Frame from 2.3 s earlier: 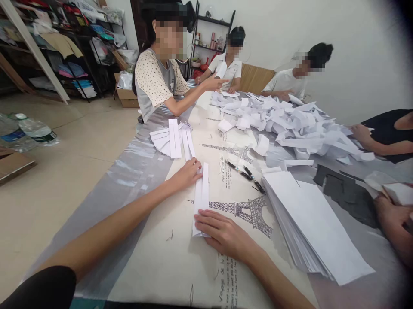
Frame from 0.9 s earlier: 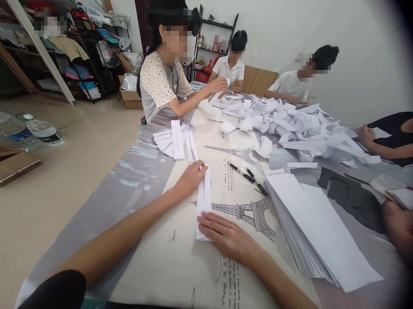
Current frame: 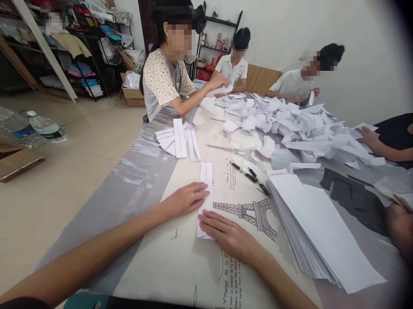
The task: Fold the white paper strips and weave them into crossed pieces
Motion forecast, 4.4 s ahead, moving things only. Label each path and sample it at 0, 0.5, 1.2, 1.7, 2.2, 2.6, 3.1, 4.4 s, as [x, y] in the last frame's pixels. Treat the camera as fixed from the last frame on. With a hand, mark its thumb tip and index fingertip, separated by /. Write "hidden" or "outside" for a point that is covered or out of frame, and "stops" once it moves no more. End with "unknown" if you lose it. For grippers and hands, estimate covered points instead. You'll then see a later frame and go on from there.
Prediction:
left hand: [203, 200]/[209, 197] [209, 191]/[211, 186] [209, 186]/[210, 174] [210, 174]/[207, 175] [210, 169]/[209, 166] [210, 168]/[209, 166] [208, 167]/[208, 166] [210, 203]/[207, 208]
right hand: [213, 232]/[199, 227] [212, 232]/[198, 227] [211, 231]/[200, 227] [211, 232]/[199, 227] [211, 231]/[199, 227] [212, 231]/[200, 226] [213, 231]/[199, 227] [209, 225]/[207, 223]

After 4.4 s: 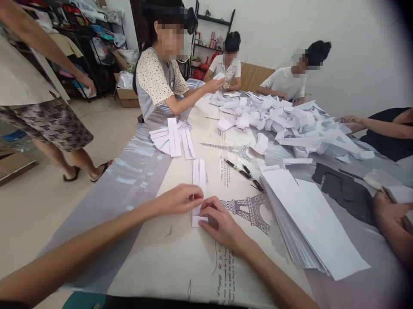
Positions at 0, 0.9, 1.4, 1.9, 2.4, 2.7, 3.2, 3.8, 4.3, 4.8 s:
left hand: [203, 200]/[201, 205] [195, 223]/[190, 222] [198, 226]/[189, 221] [199, 224]/[189, 220] [200, 224]/[190, 220] [200, 224]/[190, 220] [199, 226]/[189, 221] [196, 228]/[189, 222] [197, 227]/[194, 218] [194, 228]/[199, 211]
right hand: [204, 222]/[201, 220] [204, 217]/[202, 219] [203, 217]/[201, 221] [204, 216]/[201, 221] [209, 221]/[203, 223] [221, 237]/[200, 226] [220, 243]/[201, 227] [211, 241]/[197, 232] [215, 222]/[200, 229] [202, 229]/[205, 229]

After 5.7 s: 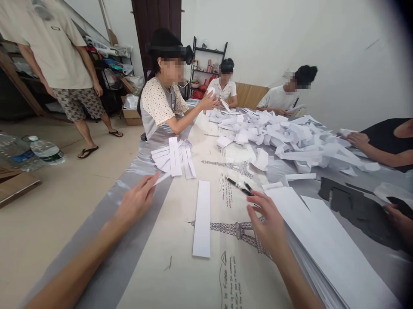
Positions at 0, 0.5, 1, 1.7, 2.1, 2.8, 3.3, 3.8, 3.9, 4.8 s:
folded white paper strip: [159, 179] [176, 175] [166, 168] stops
creased white paper sheet: hidden [307, 235] [306, 239] [302, 231] [303, 232] [308, 236] [329, 247] [330, 244] [332, 244] [208, 232]
left hand: [152, 187]/[160, 174] [171, 196]/[175, 187] [179, 187]/[178, 175] [193, 233]/[204, 216] [192, 233]/[204, 217] [192, 232]/[204, 216] [192, 231]/[204, 215] [192, 232]/[204, 216] [192, 232]/[204, 216] [191, 220]/[201, 219]
right hand: [249, 205]/[246, 201] [281, 213]/[278, 203] [278, 211]/[276, 201] [284, 208]/[281, 205] [285, 207]/[284, 202] [285, 208]/[290, 202] [301, 208]/[315, 211] [316, 214]/[317, 209] [318, 213]/[318, 210] [224, 237]/[217, 251]

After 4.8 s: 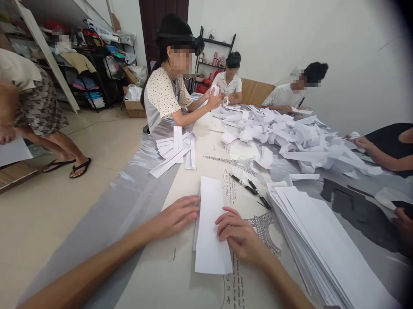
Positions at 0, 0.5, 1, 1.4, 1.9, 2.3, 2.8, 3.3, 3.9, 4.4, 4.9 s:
creased white paper sheet: [212, 226] [203, 233] [198, 213] [204, 208] [209, 209] [209, 215] [207, 212] [207, 220] [208, 227] [213, 224] [220, 228]
left hand: [196, 214]/[205, 213] [191, 196]/[187, 189] [188, 195]/[188, 196] [178, 203]/[188, 193] [185, 209]/[184, 212] [184, 222]/[188, 215] [188, 215]/[197, 209] [186, 217]/[192, 218] [200, 228]/[205, 228] [191, 218]/[187, 224] [183, 222]/[174, 224]
right hand: [228, 232]/[221, 245] [227, 237]/[215, 256] [216, 235]/[212, 233] [246, 218]/[229, 215] [236, 221]/[233, 228] [235, 235]/[230, 223] [227, 226]/[221, 218] [231, 226]/[223, 225] [221, 233]/[213, 232] [235, 219]/[235, 223] [253, 211]/[253, 211]

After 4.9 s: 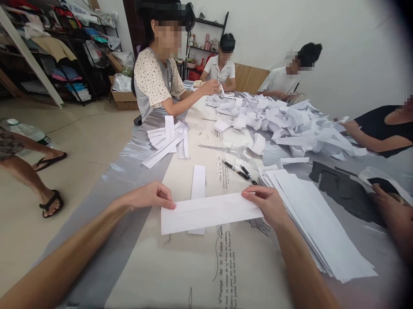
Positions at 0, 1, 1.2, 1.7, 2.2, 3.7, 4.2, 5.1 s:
creased white paper sheet: [212, 211] [199, 240] [196, 242] [195, 244] [194, 246] [212, 205] [189, 240] [212, 230]
left hand: [176, 207]/[167, 210] [206, 217]/[189, 230] [206, 211]/[197, 228] [203, 208]/[196, 221] [204, 211]/[187, 223] [184, 204]/[178, 213] [200, 205]/[190, 218] [191, 188]/[186, 191]
right hand: [244, 194]/[244, 194] [209, 203]/[211, 207] [203, 209]/[209, 214] [202, 206]/[207, 215] [208, 203]/[207, 202] [246, 181]/[246, 184] [228, 185]/[215, 192] [201, 212]/[203, 219]

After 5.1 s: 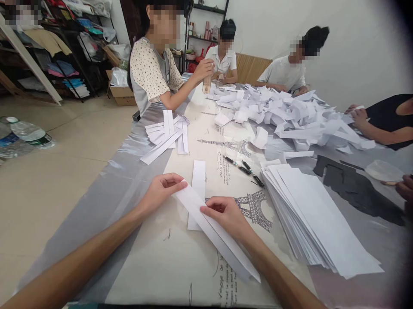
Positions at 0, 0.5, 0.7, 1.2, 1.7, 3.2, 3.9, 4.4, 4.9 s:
creased white paper sheet: [212, 227] [190, 197] [184, 186] [169, 228] [176, 243] [192, 246] [194, 250] stops
flat narrow white paper strip: [198, 188] [198, 188] [198, 188] [198, 188] [198, 188] [211, 203] [205, 187] stops
left hand: [190, 184]/[185, 187] [166, 166]/[165, 168] [156, 160]/[154, 163] [203, 211]/[198, 219] [202, 197]/[202, 210] [203, 198]/[201, 208] [205, 200]/[205, 212] [203, 198]/[201, 208] [203, 200]/[198, 209]
right hand: [200, 208]/[203, 216] [208, 208]/[209, 216] [213, 201]/[212, 207] [208, 210]/[208, 206] [213, 192]/[211, 194] [206, 194]/[208, 203] [203, 198]/[202, 202] [203, 198]/[202, 205] [204, 199]/[200, 201]

